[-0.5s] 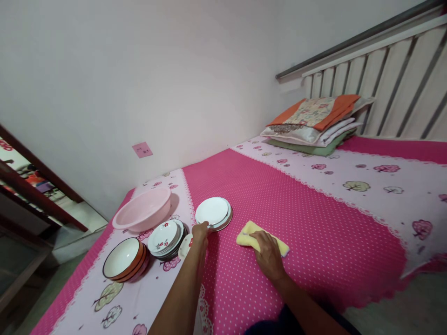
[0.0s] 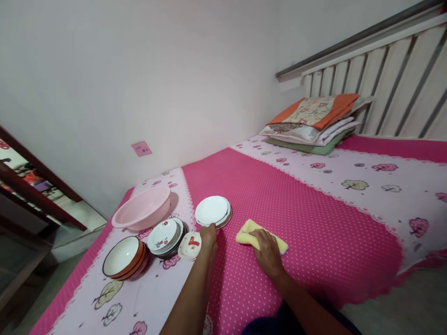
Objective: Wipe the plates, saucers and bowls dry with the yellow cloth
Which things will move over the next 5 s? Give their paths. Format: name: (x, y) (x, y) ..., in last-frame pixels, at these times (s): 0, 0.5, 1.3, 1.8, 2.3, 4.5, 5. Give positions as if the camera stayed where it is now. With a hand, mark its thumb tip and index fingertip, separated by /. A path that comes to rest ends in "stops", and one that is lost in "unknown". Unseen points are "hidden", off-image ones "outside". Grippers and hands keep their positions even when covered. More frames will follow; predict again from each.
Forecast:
square cream dishes with red pattern: (191, 245) (191, 245) (181, 262) (142, 294) stops
stack of floral and dark plates: (167, 239) (167, 239) (167, 239) (167, 239) (167, 239) (181, 257) (184, 265)
white saucer with red flowers: (162, 234) (162, 234) (162, 234) (162, 234) (162, 234) (176, 252) (180, 259)
left hand: (208, 215)/(207, 214) (214, 242)/(215, 243) (179, 271)/(178, 268) (140, 303)/(139, 305) (177, 271)/(175, 268) unknown
right hand: (257, 242)/(249, 236) (258, 242)/(249, 235) (257, 243)/(250, 236) (256, 243)/(250, 236) (256, 243)/(250, 237) (208, 242)/(202, 241) (214, 255)/(209, 253)

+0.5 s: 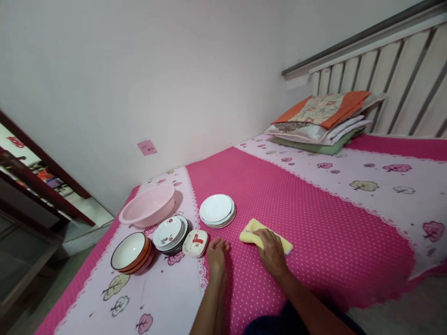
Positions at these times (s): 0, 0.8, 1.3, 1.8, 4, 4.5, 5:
square cream dishes with red pattern: (196, 243) (185, 258) (148, 287) stops
stack of floral and dark plates: (172, 236) (172, 236) (172, 236) (172, 236) (186, 253) (189, 260) (191, 261)
white saucer with red flowers: (168, 231) (168, 231) (168, 231) (168, 231) (180, 248) (184, 255) (185, 255)
left hand: (218, 240)/(219, 241) (183, 267)/(182, 264) (146, 296)/(145, 298) (181, 266)/(180, 264) unknown
right hand: (261, 241)/(253, 234) (261, 242)/(253, 235) (260, 241)/(254, 235) (260, 242)/(254, 236) (211, 239)/(206, 238) (218, 253)/(212, 250) (211, 257)/(213, 254)

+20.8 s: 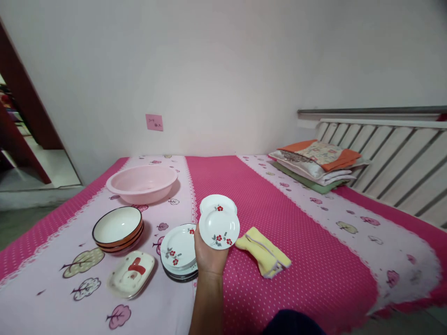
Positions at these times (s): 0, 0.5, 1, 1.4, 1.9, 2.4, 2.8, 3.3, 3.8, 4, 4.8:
yellow cloth: (263, 251) (263, 251) (263, 251) (263, 249) (259, 251) (259, 251) (260, 253) (258, 253) (260, 223) (254, 218) (235, 236)
white saucer with red flowers: (219, 227) (222, 227) (221, 226) (224, 228) (221, 227) (222, 227) (223, 228) (223, 228) (223, 227) (224, 228) (231, 223)
left hand: (204, 221)/(210, 210) (201, 222)/(209, 210) (201, 222)/(207, 210) (204, 222)/(209, 211) (203, 222)/(208, 211) (203, 222)/(208, 211) (204, 223)/(208, 211) (204, 222)/(210, 212) (204, 222)/(212, 211) (207, 223)/(216, 214) (217, 225)/(225, 221)

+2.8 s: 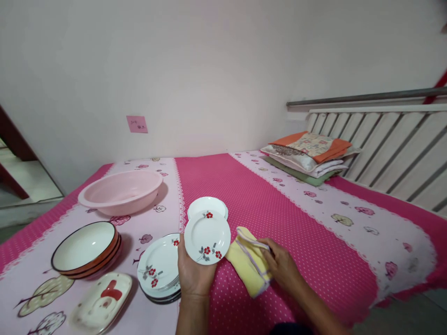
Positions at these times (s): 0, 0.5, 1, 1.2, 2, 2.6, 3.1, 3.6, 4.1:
yellow cloth: (251, 261) (249, 261) (249, 227) (240, 224) (216, 251) (263, 218) (228, 244) (253, 221) (213, 249)
white saucer with red flowers: (207, 237) (208, 237) (207, 238) (208, 238) (216, 231) (217, 243) (212, 244) (207, 244) (195, 247)
left hand: (185, 234)/(191, 219) (185, 233)/(193, 220) (184, 234)/(193, 220) (188, 234)/(198, 222) (200, 235)/(209, 231) (193, 234)/(207, 222) unknown
right hand: (262, 248)/(256, 246) (245, 276)/(241, 263) (251, 221)/(248, 219) (243, 219)/(242, 212) (223, 254)/(210, 252) (267, 215)/(262, 204) (229, 259)/(212, 256) (253, 226)/(243, 214) (219, 252)/(205, 245)

